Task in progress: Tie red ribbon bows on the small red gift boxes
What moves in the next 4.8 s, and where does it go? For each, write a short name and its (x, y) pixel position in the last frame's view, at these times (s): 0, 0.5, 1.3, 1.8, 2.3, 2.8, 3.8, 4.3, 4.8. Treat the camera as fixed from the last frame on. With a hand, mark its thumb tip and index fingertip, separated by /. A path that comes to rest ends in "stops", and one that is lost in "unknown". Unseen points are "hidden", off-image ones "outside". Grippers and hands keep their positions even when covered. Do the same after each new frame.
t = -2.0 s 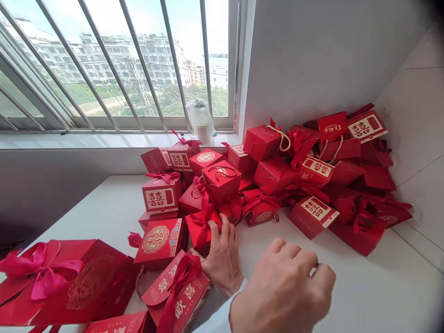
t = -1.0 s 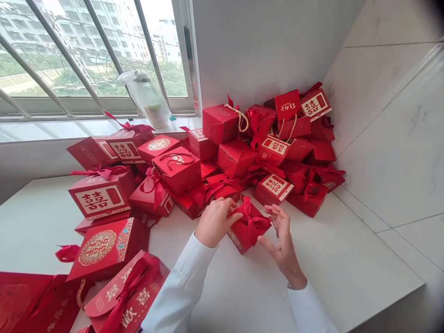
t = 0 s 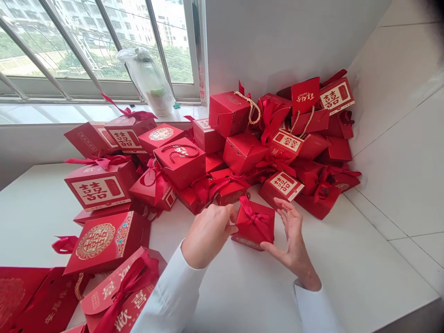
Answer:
small red gift box with ribbon bow: (253, 225) (255, 226) (261, 229) (257, 226) (253, 226) (253, 225) (261, 229) (261, 228) (255, 227)
left hand: (232, 225)/(233, 226) (231, 224)/(232, 228) (257, 222)/(262, 220) (250, 222)/(246, 203) (239, 223)/(233, 222) (245, 223)/(234, 222) (253, 220)/(259, 219) (252, 220)/(258, 217) (249, 205)/(247, 212)
right hand: (262, 237)/(281, 203) (275, 231)/(278, 237) (279, 217)/(274, 214) (271, 211)/(273, 219) (271, 207)/(276, 200) (271, 208)/(278, 197) (275, 228)/(278, 218) (282, 239)/(285, 222) (277, 238)/(278, 221)

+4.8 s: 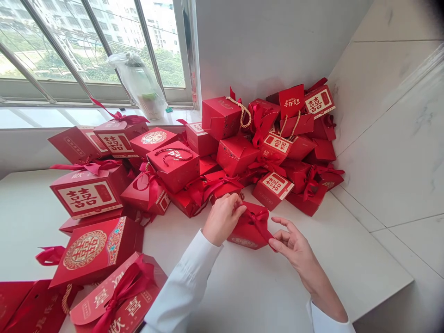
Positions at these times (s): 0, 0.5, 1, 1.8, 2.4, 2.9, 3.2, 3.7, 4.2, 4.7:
small red gift box with ribbon bow: (250, 227) (250, 226) (250, 227) (250, 226) (251, 226) (250, 227) (250, 227) (250, 226) (257, 234) (249, 227)
left hand: (243, 205)/(241, 212) (246, 207)/(241, 214) (246, 204)/(238, 212) (239, 224)/(243, 210) (236, 226)/(240, 209) (236, 226)/(241, 208) (235, 228)/(241, 208) (230, 229)/(239, 213) (259, 221)/(261, 227) (251, 209)/(247, 202)
right hand: (270, 236)/(271, 220) (273, 236)/(271, 222) (264, 213)/(262, 216) (264, 212)/(269, 219) (266, 209)/(268, 211) (266, 214)/(255, 214) (266, 213)/(264, 218) (265, 215)/(266, 220) (264, 216)/(263, 221) (265, 215)/(267, 220)

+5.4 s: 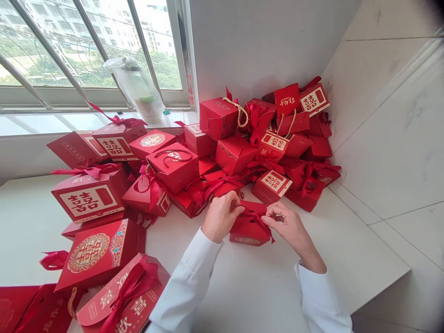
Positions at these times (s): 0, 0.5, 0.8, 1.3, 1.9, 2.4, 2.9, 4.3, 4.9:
left hand: (241, 207)/(238, 210) (240, 208)/(238, 201) (254, 221)/(264, 218) (246, 221)/(258, 236) (243, 211)/(245, 213) (241, 206)/(244, 207) (242, 205)/(244, 207) (252, 220)/(251, 212) (238, 209)/(237, 206)
right hand: (263, 216)/(269, 224) (264, 220)/(273, 226) (264, 217)/(267, 223) (265, 213)/(268, 219) (265, 202)/(268, 198) (268, 228)/(259, 226) (276, 239)/(259, 237) (257, 202)/(258, 210) (261, 228)/(254, 224)

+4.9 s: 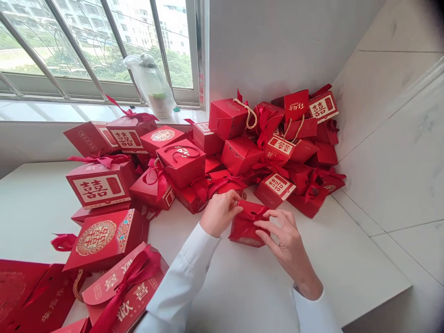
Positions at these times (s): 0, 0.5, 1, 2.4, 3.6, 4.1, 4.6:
small red gift box with ribbon bow: (248, 224) (253, 224) (253, 226) (274, 193) (265, 185) (257, 174) (250, 183)
left hand: (241, 208)/(241, 204) (241, 214)/(236, 218) (247, 236)/(241, 233) (250, 167)/(258, 161) (249, 168)/(246, 156) (268, 189)/(249, 154) (233, 176)/(235, 168)
right hand: (263, 228)/(256, 223) (267, 245)/(262, 242) (268, 244)/(267, 230) unknown

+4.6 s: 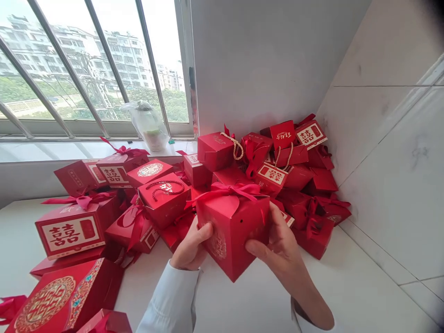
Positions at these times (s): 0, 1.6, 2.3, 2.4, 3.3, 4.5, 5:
small red gift box with ribbon bow: (232, 229) (244, 219) (252, 222) (253, 221) (231, 209) (232, 212) (211, 271)
left hand: (212, 222)/(220, 208) (227, 212)/(235, 202) (256, 238)/(246, 205) (247, 224)/(238, 195) (246, 232)/(211, 186) (216, 211)/(219, 198) (212, 295)/(137, 198)

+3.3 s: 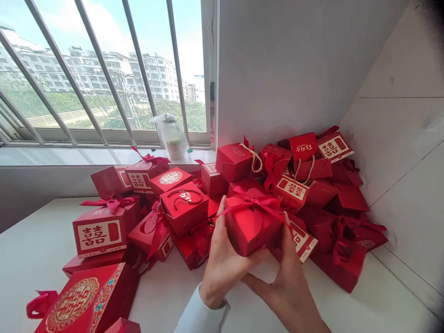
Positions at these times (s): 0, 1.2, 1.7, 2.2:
small red gift box with ribbon bow: (253, 223) (255, 227) (237, 293) outside
left hand: (270, 251)/(231, 197) (241, 226)/(240, 210) (240, 322)/(173, 210) unknown
right hand: (245, 265)/(283, 216) (256, 266)/(297, 207) unknown

